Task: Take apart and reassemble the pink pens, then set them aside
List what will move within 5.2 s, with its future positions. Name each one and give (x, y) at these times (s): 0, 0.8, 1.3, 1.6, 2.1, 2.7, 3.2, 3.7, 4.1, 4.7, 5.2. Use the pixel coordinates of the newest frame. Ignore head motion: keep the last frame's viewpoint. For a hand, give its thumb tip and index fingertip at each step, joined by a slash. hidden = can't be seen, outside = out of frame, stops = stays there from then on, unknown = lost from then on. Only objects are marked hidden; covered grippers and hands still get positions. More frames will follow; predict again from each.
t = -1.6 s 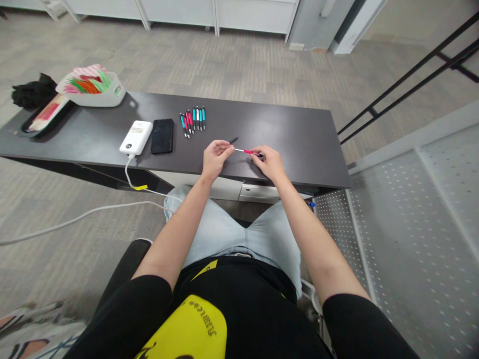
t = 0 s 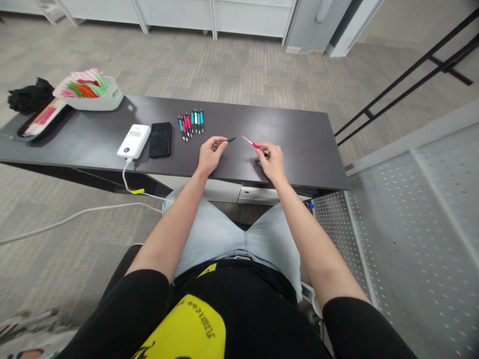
pink pen: (257, 147) (253, 151) (250, 153) (249, 152) (250, 154) (251, 157) (249, 158) (250, 158) (249, 159) (251, 155) (251, 155)
black pen grip: (231, 140) (231, 146) (240, 152) (241, 153) (241, 153) (241, 155) (241, 156) (241, 156) (241, 157) hidden hidden
left hand: (229, 141)/(225, 142) (231, 143)/(225, 144) (238, 152)/(231, 152) (240, 152)/(231, 153) (240, 155)/(232, 154) (241, 156)/(233, 155) (239, 157)/(233, 155) (239, 157)/(234, 155) (239, 158)/(234, 156) (226, 148)/(220, 140) (231, 149)/(229, 148)
right hand: (254, 149)/(254, 149) (250, 152)/(250, 153) (247, 156)/(247, 155) (247, 153)/(247, 156) (246, 153)/(248, 160) (243, 157)/(247, 159) (245, 156)/(246, 162) (242, 159)/(246, 161) (245, 157)/(246, 163) (246, 154)/(249, 158) (244, 155)/(249, 158)

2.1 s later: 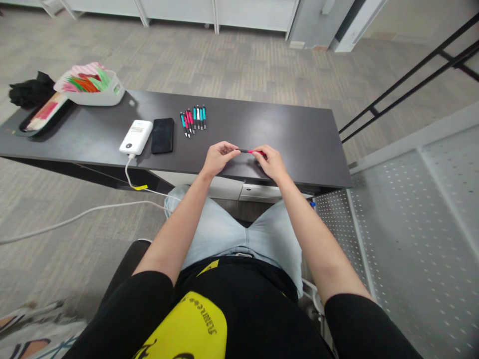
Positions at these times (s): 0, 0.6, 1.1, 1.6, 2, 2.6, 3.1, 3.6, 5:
left hand: (242, 152)/(234, 151) (244, 153)/(236, 152) (241, 154)/(235, 152) (242, 154)/(236, 152) (242, 155)/(236, 153) (228, 145)/(223, 137) (233, 146)/(231, 145) (241, 149)/(235, 149) (240, 153)/(236, 153)

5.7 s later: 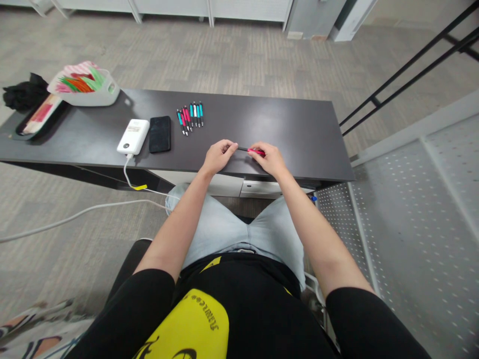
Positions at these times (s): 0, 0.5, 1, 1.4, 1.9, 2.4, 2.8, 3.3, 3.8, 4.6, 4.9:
pink pen: (252, 151) (251, 151) (251, 151) (250, 152) (250, 152) (250, 153) (251, 151) (251, 151) (253, 143) (270, 147) (271, 147)
right hand: (245, 152)/(247, 154) (246, 150)/(248, 157) (245, 150)/(247, 156) (245, 150)/(247, 157) (245, 150)/(249, 158) (244, 153)/(246, 157) (245, 152)/(247, 156) (245, 151)/(247, 157) (255, 138)/(263, 138) (278, 123)/(275, 129) (275, 127)/(273, 130)

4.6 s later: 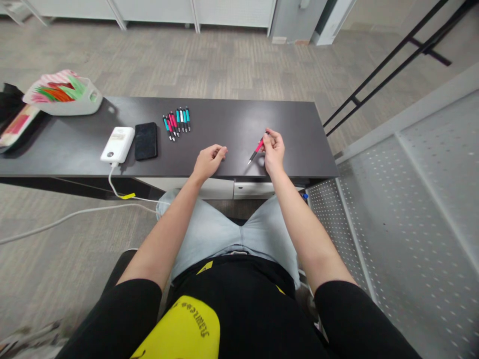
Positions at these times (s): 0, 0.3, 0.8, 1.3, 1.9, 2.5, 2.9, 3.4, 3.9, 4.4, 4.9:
pink pen: (258, 149) (258, 148) (285, 128) (290, 120) (291, 116) stops
pink pen: (174, 123) (174, 123) (174, 123) (174, 123) (174, 123) (174, 123) (176, 121) (196, 115) (244, 142) (240, 145) (238, 145)
left hand: (228, 146)/(224, 156) (227, 148)/(223, 157) (227, 153)/(215, 166) (230, 157)/(219, 167) (205, 142)/(206, 134) (179, 132)/(180, 129) (178, 133)/(174, 131) (194, 129)/(188, 132) (236, 152)/(230, 152) (235, 151)/(229, 148) (230, 147)/(220, 147)
right hand: (263, 125)/(261, 130) (260, 129)/(259, 132) (281, 111)/(283, 114) (292, 110)/(294, 108) (283, 131)/(288, 127) (269, 140)/(273, 136) (267, 140)/(271, 138) (267, 138)/(270, 138) (253, 136)/(259, 138) (252, 139)/(257, 141) (243, 144)/(248, 144)

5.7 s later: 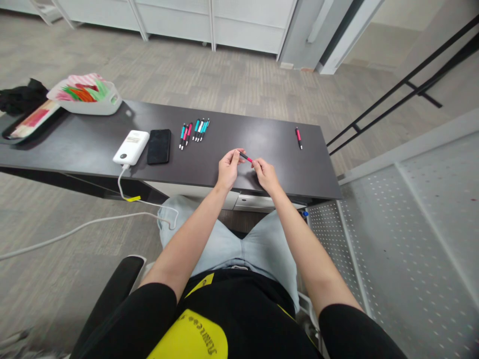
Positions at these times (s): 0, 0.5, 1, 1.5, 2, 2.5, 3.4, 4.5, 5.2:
left hand: (240, 145)/(242, 151) (239, 146)/(242, 149) (241, 149)/(233, 155) (239, 152)/(231, 158) (227, 153)/(225, 154) (223, 159)/(224, 152) (252, 152)/(246, 158) (250, 153)/(241, 161) (252, 153)/(240, 162)

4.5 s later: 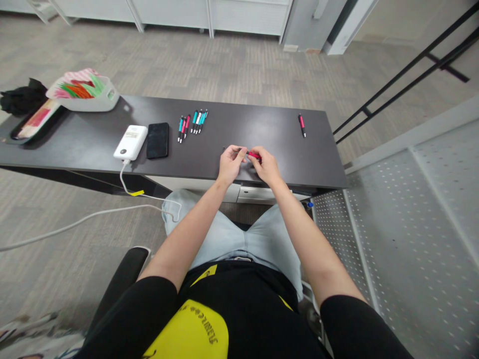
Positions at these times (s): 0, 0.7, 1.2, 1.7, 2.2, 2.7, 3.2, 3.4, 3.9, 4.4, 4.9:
black pen grip: (244, 153) (244, 151) (243, 151) (232, 145) (230, 159) (229, 157) (230, 147) (230, 147) (230, 147) (230, 147) hidden
left hand: (250, 143)/(241, 152) (252, 143)/(240, 153) (248, 141)/(237, 153) (230, 138)/(226, 147) (232, 162)/(230, 163) (230, 163)/(233, 161) (229, 156)/(231, 155) (229, 157)/(229, 155) (239, 161)/(236, 158) (228, 153)/(228, 154) (233, 152)/(239, 149)

